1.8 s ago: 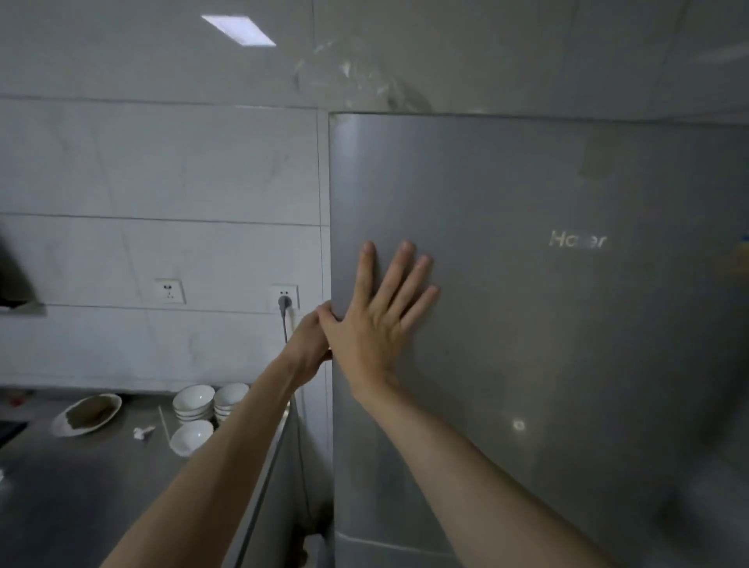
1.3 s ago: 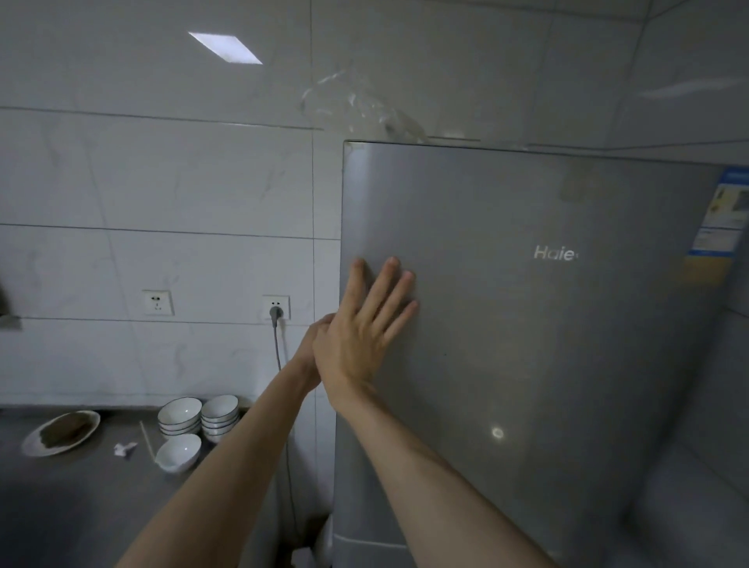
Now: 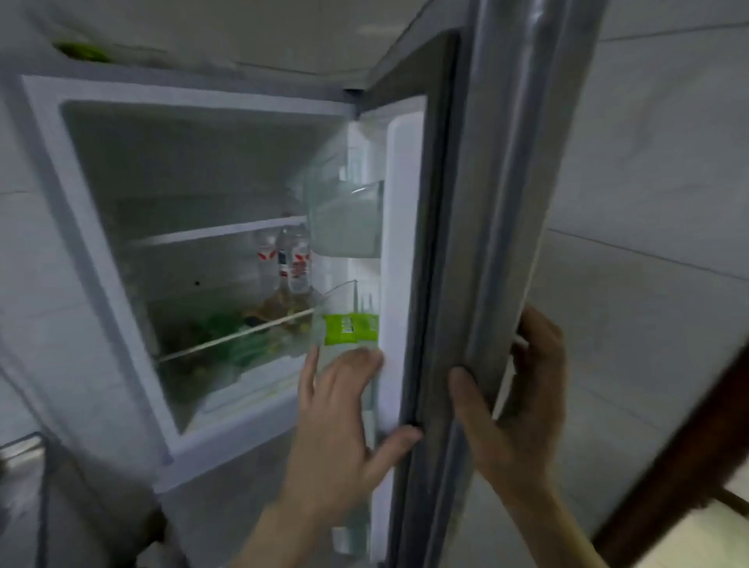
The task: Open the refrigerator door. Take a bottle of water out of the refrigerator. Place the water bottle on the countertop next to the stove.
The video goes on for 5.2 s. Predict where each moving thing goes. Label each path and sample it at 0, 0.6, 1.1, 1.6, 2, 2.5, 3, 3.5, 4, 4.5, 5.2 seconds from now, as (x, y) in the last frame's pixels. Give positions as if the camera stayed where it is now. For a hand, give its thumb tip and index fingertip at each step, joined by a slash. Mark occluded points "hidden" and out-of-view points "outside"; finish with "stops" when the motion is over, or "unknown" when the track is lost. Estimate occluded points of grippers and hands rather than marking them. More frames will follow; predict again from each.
gray upper refrigerator door: (439, 293) (506, 262) (472, 241) (404, 204) (405, 212) (421, 254) (357, 406) stops
clear water bottle with white cap: (300, 265) (300, 265) (300, 265) (299, 259) (297, 263) (267, 319) outside outside hidden hidden hidden
left hand: (408, 417)/(377, 352) (592, 378)/(601, 344) (316, 276)/(314, 280) (311, 243)/(285, 235) (311, 249)/(282, 244) (289, 298)/(255, 298) outside unknown
right hand: (453, 364)/(503, 300) (671, 295)/(669, 282) (374, 258)/(378, 258) (364, 245)/(377, 220) (366, 246)/(377, 224) (345, 342)/(337, 327) outside outside outside outside outside

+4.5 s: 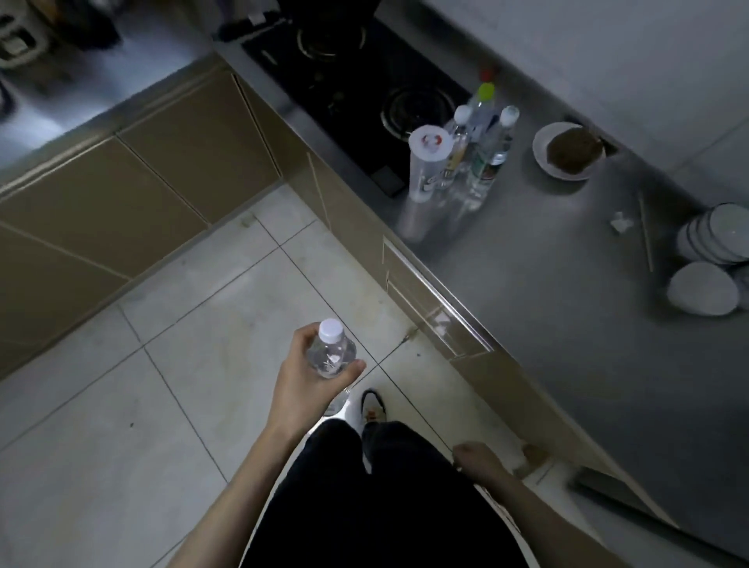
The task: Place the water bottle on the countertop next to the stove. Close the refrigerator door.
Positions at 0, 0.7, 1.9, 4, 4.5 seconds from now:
clear water bottle with white cap: (331, 363) (442, 172) (487, 155) hidden hidden
left hand: (363, 372)/(331, 334) (454, 178)/(457, 146) (499, 164)/(488, 135) outside outside
right hand: (464, 467)/(466, 471) (456, 299)/(451, 298) (470, 326)/(462, 331) outside outside

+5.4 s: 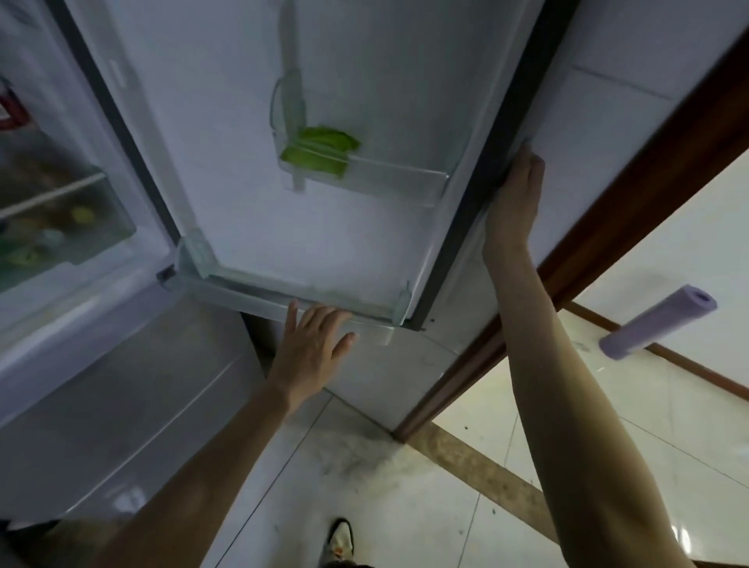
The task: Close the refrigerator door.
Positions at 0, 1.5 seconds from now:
gray upper refrigerator door: (310, 135) outside
left hand: (349, 332)/(342, 318) outside
right hand: (525, 156)/(504, 159) outside

